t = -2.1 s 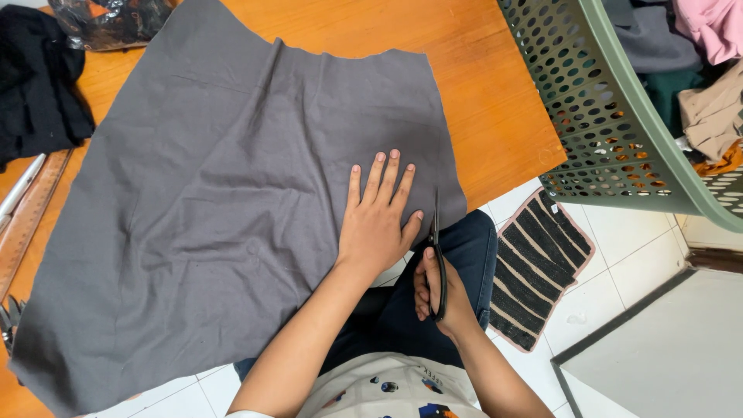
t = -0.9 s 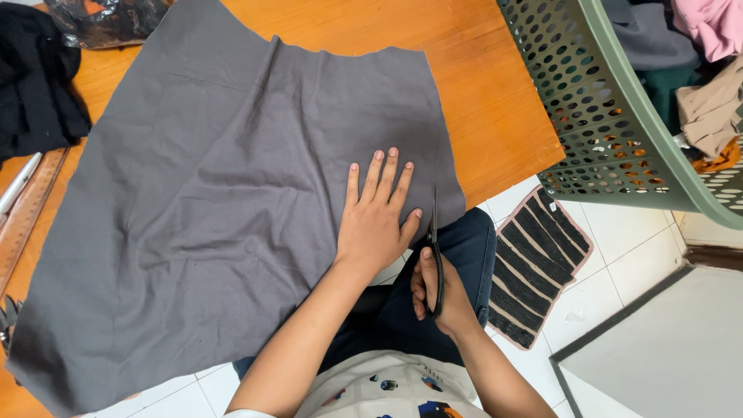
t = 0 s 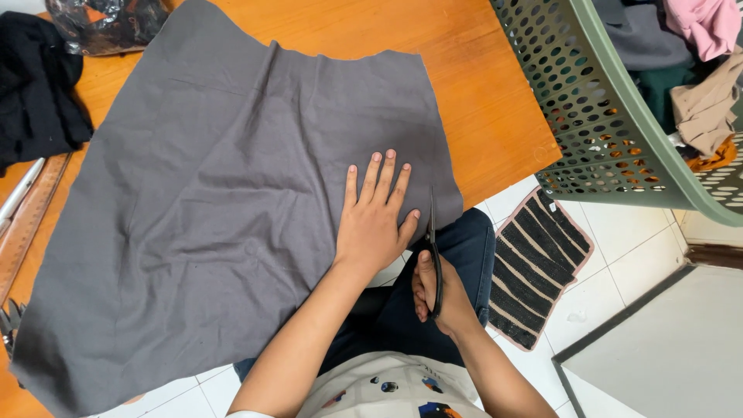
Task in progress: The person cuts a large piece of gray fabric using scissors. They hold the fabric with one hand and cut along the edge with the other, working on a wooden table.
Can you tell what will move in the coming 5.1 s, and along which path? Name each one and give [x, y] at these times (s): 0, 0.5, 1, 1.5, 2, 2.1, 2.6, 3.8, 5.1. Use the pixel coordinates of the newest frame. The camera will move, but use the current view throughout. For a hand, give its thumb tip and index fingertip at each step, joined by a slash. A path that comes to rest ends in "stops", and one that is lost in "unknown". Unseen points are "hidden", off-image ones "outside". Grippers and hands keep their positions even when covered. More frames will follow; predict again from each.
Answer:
black-handled scissors: [434, 253] [437, 251] [436, 241] stops
right hand: [424, 247]/[409, 273] [433, 241]/[413, 269] [429, 229]/[411, 258] stops

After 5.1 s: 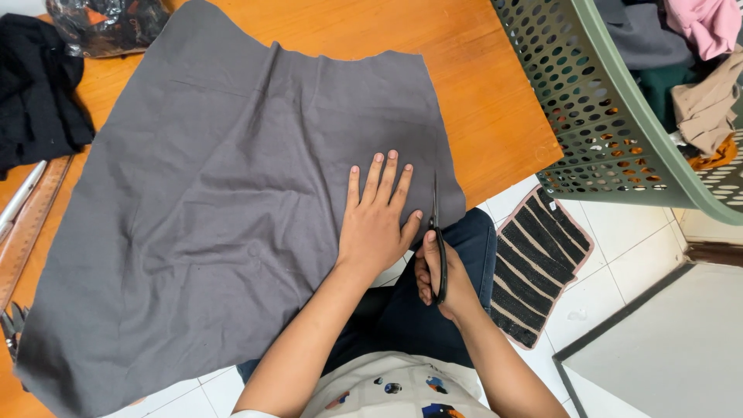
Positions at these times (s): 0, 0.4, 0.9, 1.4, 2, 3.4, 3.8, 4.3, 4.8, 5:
black-handled scissors: [437, 238] [437, 238] [439, 238] [439, 236] [439, 237] [443, 232] [444, 231] [436, 257] [435, 249] [435, 245]
large gray fabric piece: [234, 211] [235, 212] [234, 212] [234, 212] [234, 213] [234, 212] [233, 220] [232, 230] [234, 226] [233, 222]
right hand: [429, 228]/[411, 256] [430, 229]/[412, 257] [434, 228]/[417, 257] [434, 226]/[416, 255] [431, 228]/[415, 257] [442, 218]/[422, 253] [441, 218]/[423, 251] [432, 249]/[414, 277] [432, 240]/[414, 268] [430, 236]/[414, 263]

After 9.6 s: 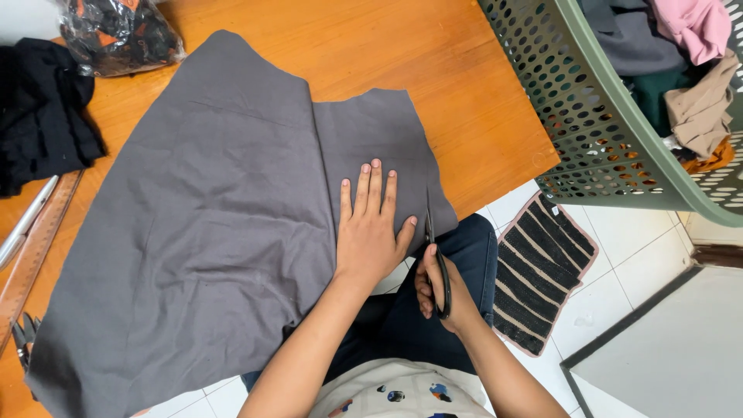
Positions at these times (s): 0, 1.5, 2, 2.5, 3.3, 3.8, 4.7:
black-handled scissors: [435, 252] [434, 251] [433, 252] [433, 251] [432, 252] [435, 271] [435, 261]
large gray fabric piece: [232, 231] [236, 237] [235, 237] [235, 237] [239, 243] stops
left hand: [415, 219]/[393, 173] [413, 238]/[392, 191] unknown
right hand: [431, 242]/[414, 272] [428, 242]/[413, 270] [428, 241]/[412, 271] [427, 241]/[413, 270] [425, 244]/[412, 273] [431, 265]/[422, 295] [431, 255]/[417, 282]

